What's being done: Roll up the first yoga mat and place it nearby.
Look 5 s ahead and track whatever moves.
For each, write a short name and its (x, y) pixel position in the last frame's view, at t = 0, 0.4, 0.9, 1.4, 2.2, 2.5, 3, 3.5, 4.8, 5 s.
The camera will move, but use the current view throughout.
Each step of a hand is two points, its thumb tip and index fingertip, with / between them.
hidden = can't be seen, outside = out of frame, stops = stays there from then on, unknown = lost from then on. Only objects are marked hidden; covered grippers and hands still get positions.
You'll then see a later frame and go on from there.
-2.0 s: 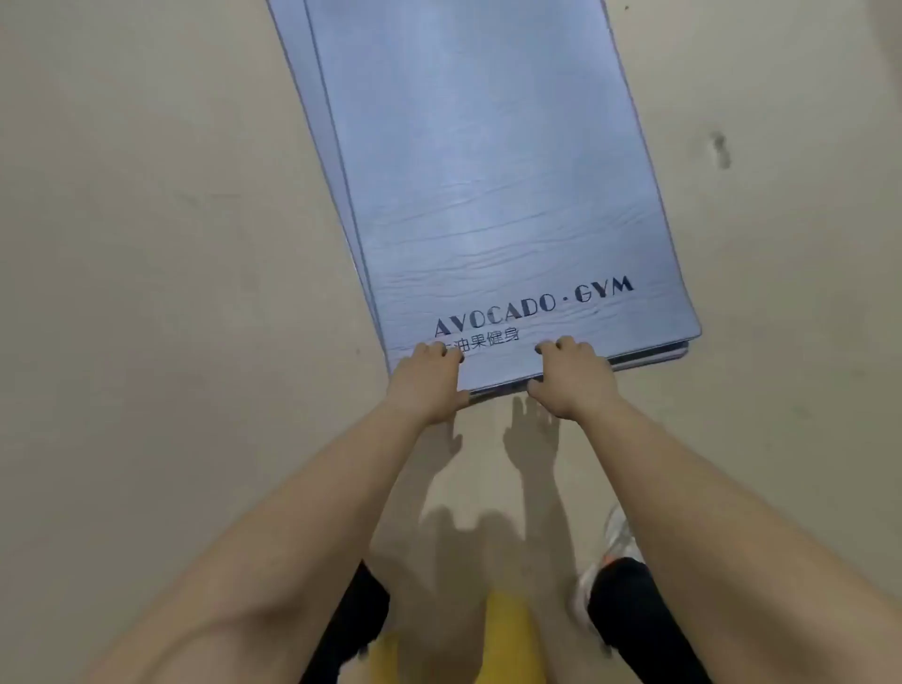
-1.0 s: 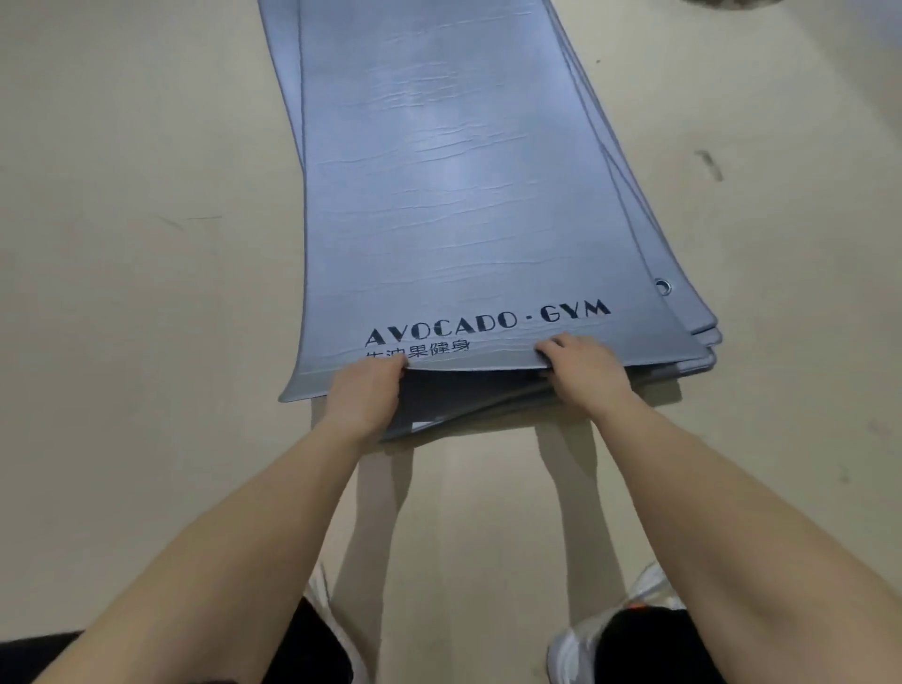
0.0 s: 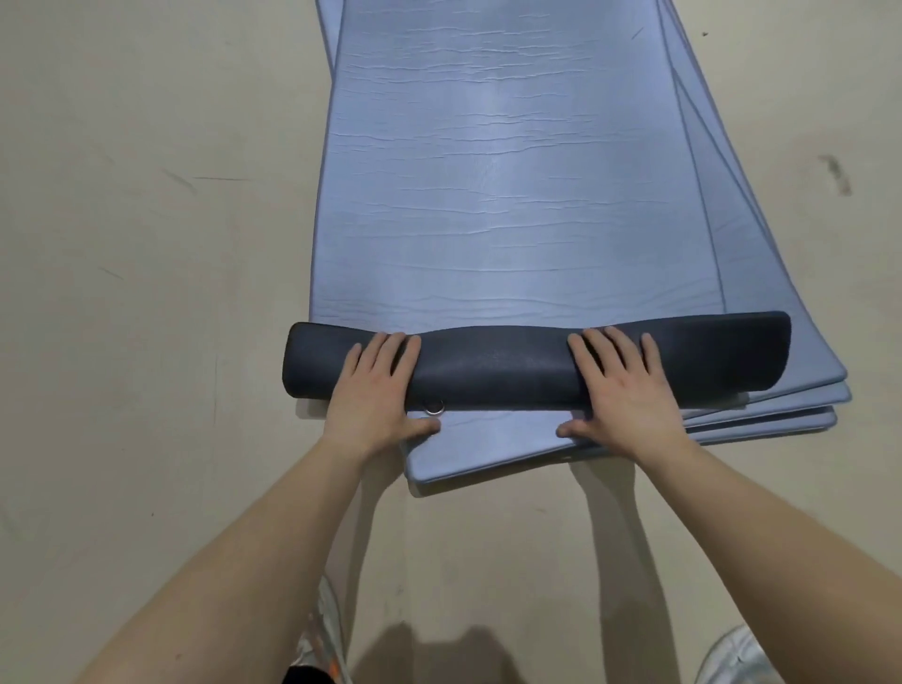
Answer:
blue-grey yoga mat with black underside: (514, 205) (511, 209) (513, 227) (513, 224) (524, 230) (520, 235) (518, 224) (524, 234) (540, 254) (534, 249)
left hand: (436, 415)/(409, 345) (434, 396)/(409, 376) (437, 359)/(410, 356) (451, 394)/(447, 319) (456, 442)/(462, 379) (471, 418)/(463, 342) (444, 384)/(448, 298) (470, 436)/(469, 352) (468, 420)/(495, 326) (461, 402)/(496, 318)
right hand: (557, 425)/(580, 338) (559, 391)/(588, 372) (537, 428)/(569, 358) (535, 416)/(561, 324) (550, 450)/(555, 379) (538, 407)/(546, 333) (540, 391)/(544, 295) (560, 436)/(545, 367) (555, 421)/(549, 334) (559, 434)/(577, 325)

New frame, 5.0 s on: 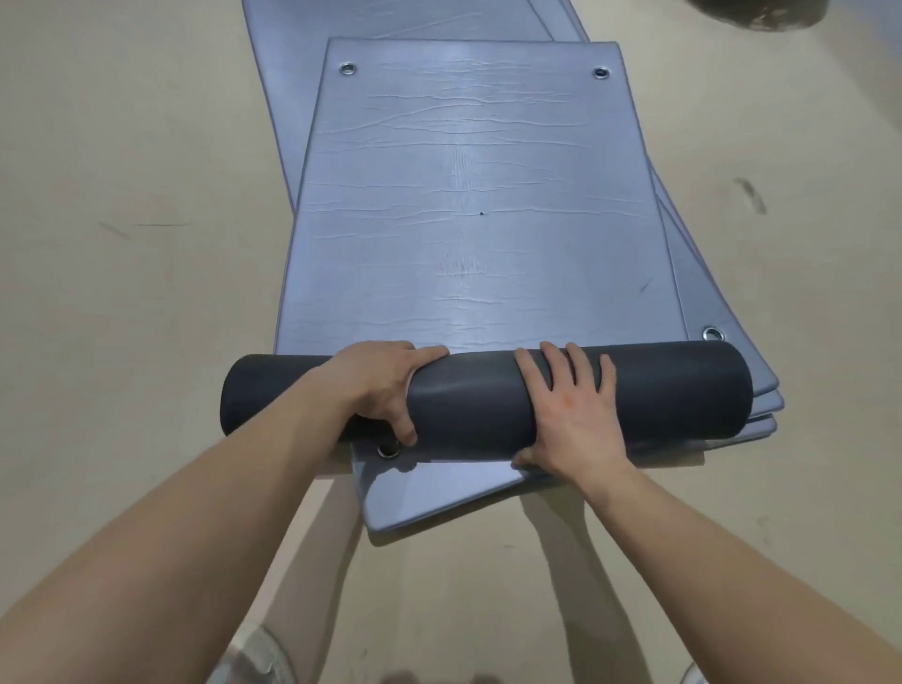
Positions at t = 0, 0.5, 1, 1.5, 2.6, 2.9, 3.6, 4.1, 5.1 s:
blue-grey yoga mat with black underside: (479, 282) (487, 264) (488, 304) (486, 286) (495, 326) (490, 304) (503, 353) (510, 320) (475, 344)
left hand: (412, 444)/(445, 353) (440, 397)/(439, 314) (452, 443)/(428, 374) (444, 420)/(413, 319) (425, 386)/(403, 345) (427, 301)/(415, 292) (420, 440)/(432, 343) (441, 383)/(434, 297) (424, 421)/(414, 308)
right hand: (516, 467)/(524, 355) (527, 425)/(531, 325) (528, 449)/(517, 363) (498, 402)/(499, 300) (497, 432)/(491, 340) (508, 428)/(518, 304) (523, 486)/(534, 358) (520, 418)/(529, 297) (488, 398)/(479, 277)

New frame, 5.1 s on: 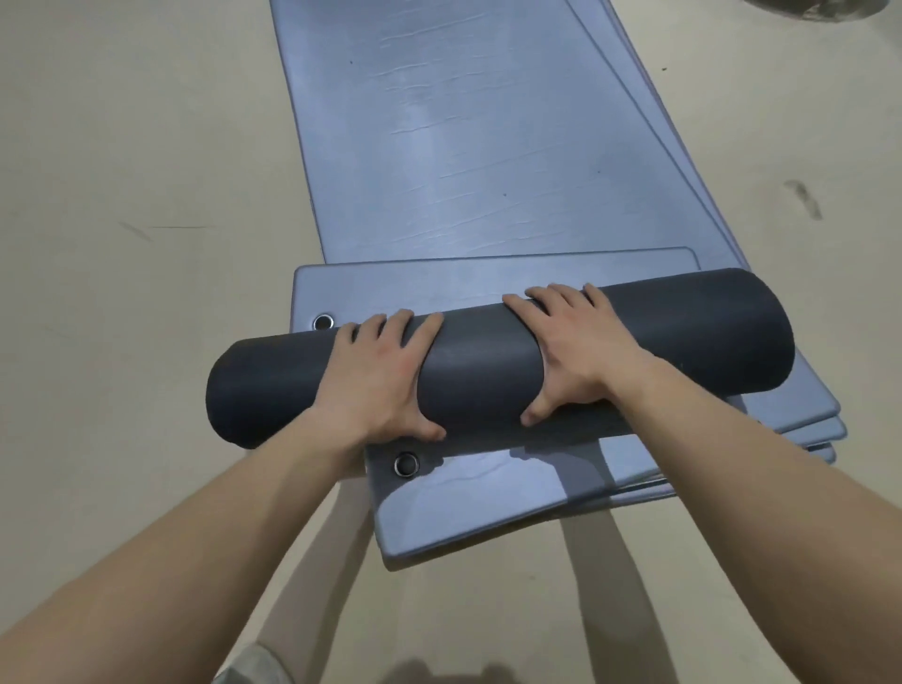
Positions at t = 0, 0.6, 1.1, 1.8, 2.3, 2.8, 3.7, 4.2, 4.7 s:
blue-grey yoga mat with black underside: (500, 360) (505, 420) (490, 362) (828, 452) outside outside outside outside outside
left hand: (445, 441)/(436, 319) (454, 457)/(449, 377) (440, 402)/(423, 321) (733, 462)/(662, 404) outside/(885, 319) outside/(894, 190) outside/(896, 168) (896, 87)/(888, 84) (874, 101)/(855, 106)
right hand: (514, 420)/(507, 287) (534, 489)/(506, 348) (492, 398)/(493, 293) (725, 386)/(723, 376) (901, 270)/outside outside outside outside outside

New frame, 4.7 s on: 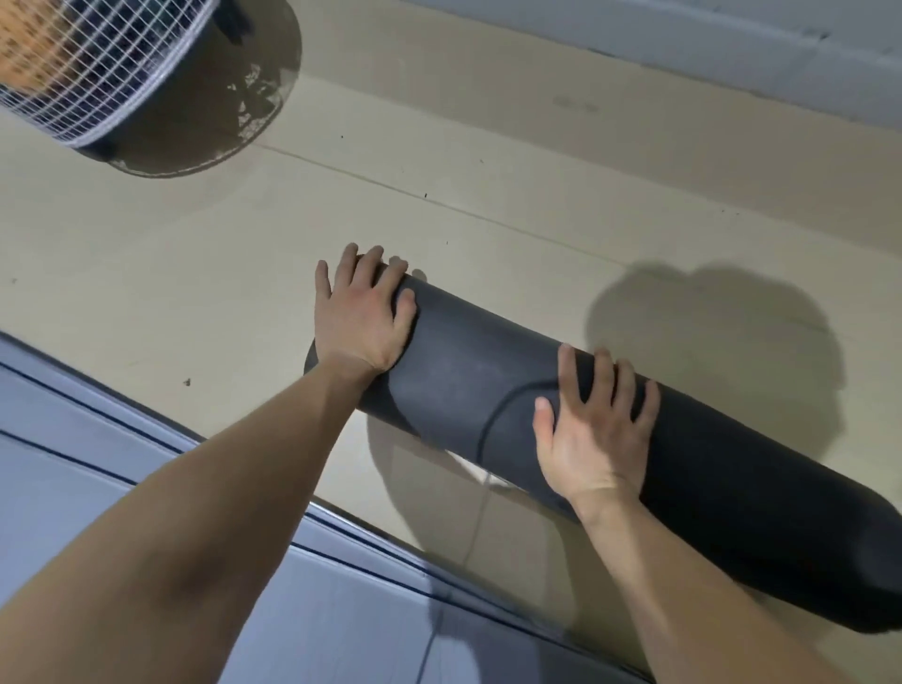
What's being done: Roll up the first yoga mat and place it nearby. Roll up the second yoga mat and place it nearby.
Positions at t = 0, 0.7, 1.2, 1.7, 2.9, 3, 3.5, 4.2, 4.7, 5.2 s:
blue-grey yoga mat with black underside: (592, 430) (708, 497) (755, 503) (734, 559) outside stops
blue-grey yoga mat with black underside: (99, 501) (99, 501) (99, 501) (99, 501) (99, 501) outside outside outside outside outside
left hand: (400, 289)/(392, 268) (660, 421)/(636, 366) (725, 461)/(695, 394) (728, 463)/(690, 395) outside outside outside outside outside outside
right hand: (551, 403)/(577, 360) (729, 454)/(731, 422) (768, 499)/(781, 441) (764, 497)/(787, 438) outside outside outside outside outside outside

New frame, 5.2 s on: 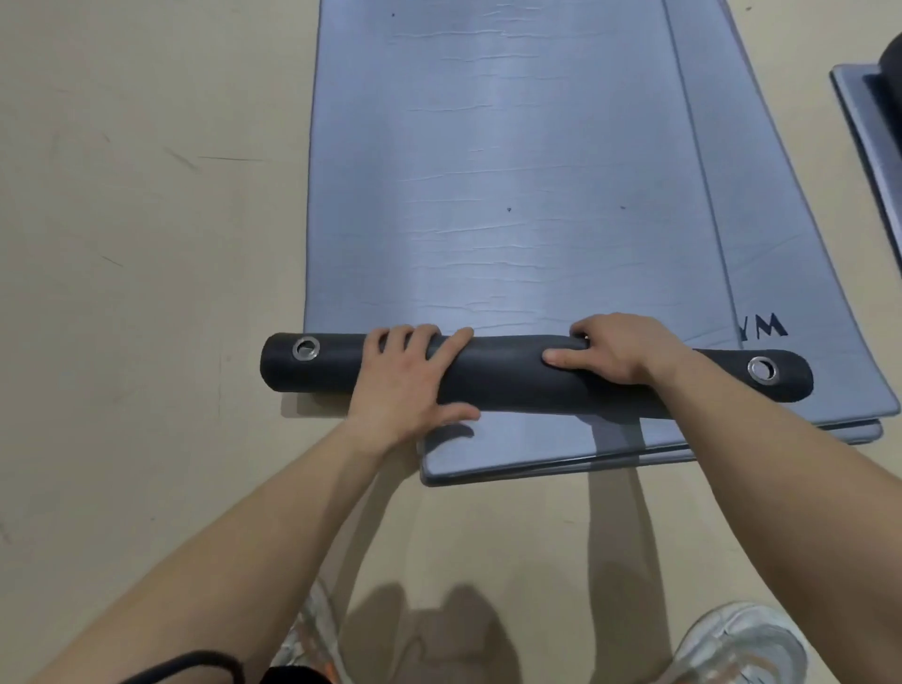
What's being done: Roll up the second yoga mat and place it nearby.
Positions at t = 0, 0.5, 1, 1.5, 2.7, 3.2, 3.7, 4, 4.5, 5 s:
blue-grey yoga mat with black underside: (510, 205) (507, 202) (501, 217) (501, 214) (508, 219) (509, 207) (503, 222) (511, 211) (507, 196) (503, 229)
left hand: (479, 405)/(459, 333) (464, 397)/(451, 314) (434, 427)/(429, 358) (465, 411)/(452, 327) (450, 415)/(449, 320) (452, 377)/(449, 299) (469, 398)/(452, 340) (456, 349)/(412, 299) (439, 363)/(438, 276) (449, 421)/(441, 324)
right hand: (541, 352)/(583, 361) (536, 393)/(532, 316) (532, 436)/(528, 372) (529, 401)/(529, 341) (520, 416)/(527, 318) (527, 375)/(521, 315) (520, 413)/(527, 330) (513, 382)/(517, 283) (526, 367)/(520, 280) (529, 420)/(523, 327)

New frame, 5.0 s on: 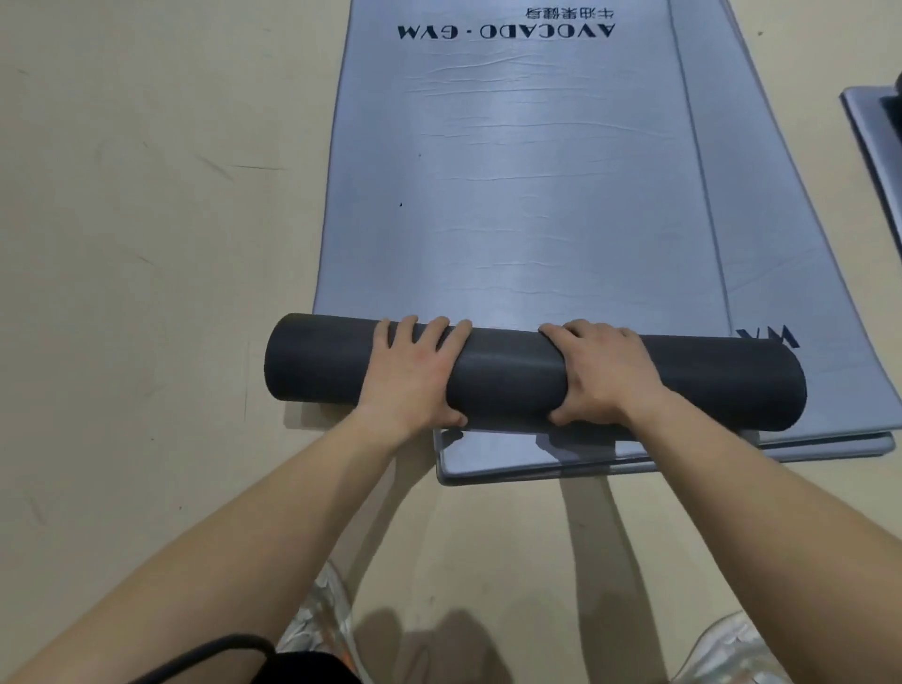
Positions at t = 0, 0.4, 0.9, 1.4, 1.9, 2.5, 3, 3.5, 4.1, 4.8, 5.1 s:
blue-grey yoga mat with black underside: (519, 240) (517, 216) (519, 253) (517, 237) (511, 226) (510, 271) (514, 243) (504, 305) (504, 272) (489, 327) (486, 300)
left hand: (468, 420)/(462, 327) (479, 362)/(467, 281) (474, 416)/(451, 340) (476, 400)/(467, 299) (476, 361)/(462, 274) (482, 408)/(470, 309) (471, 370)/(453, 262) (447, 414)/(449, 321) (446, 356)/(446, 267) (454, 421)/(443, 318) (448, 378)/(420, 287)
right hand: (546, 421)/(540, 332) (528, 383)/(535, 295) (527, 418)/(524, 342) (519, 391)/(521, 292) (525, 361)/(525, 282) (504, 398)/(518, 310) (528, 363)/(527, 254) (520, 423)/(522, 309) (510, 377)/(513, 263) (507, 393)/(515, 292) (515, 394)/(509, 277)

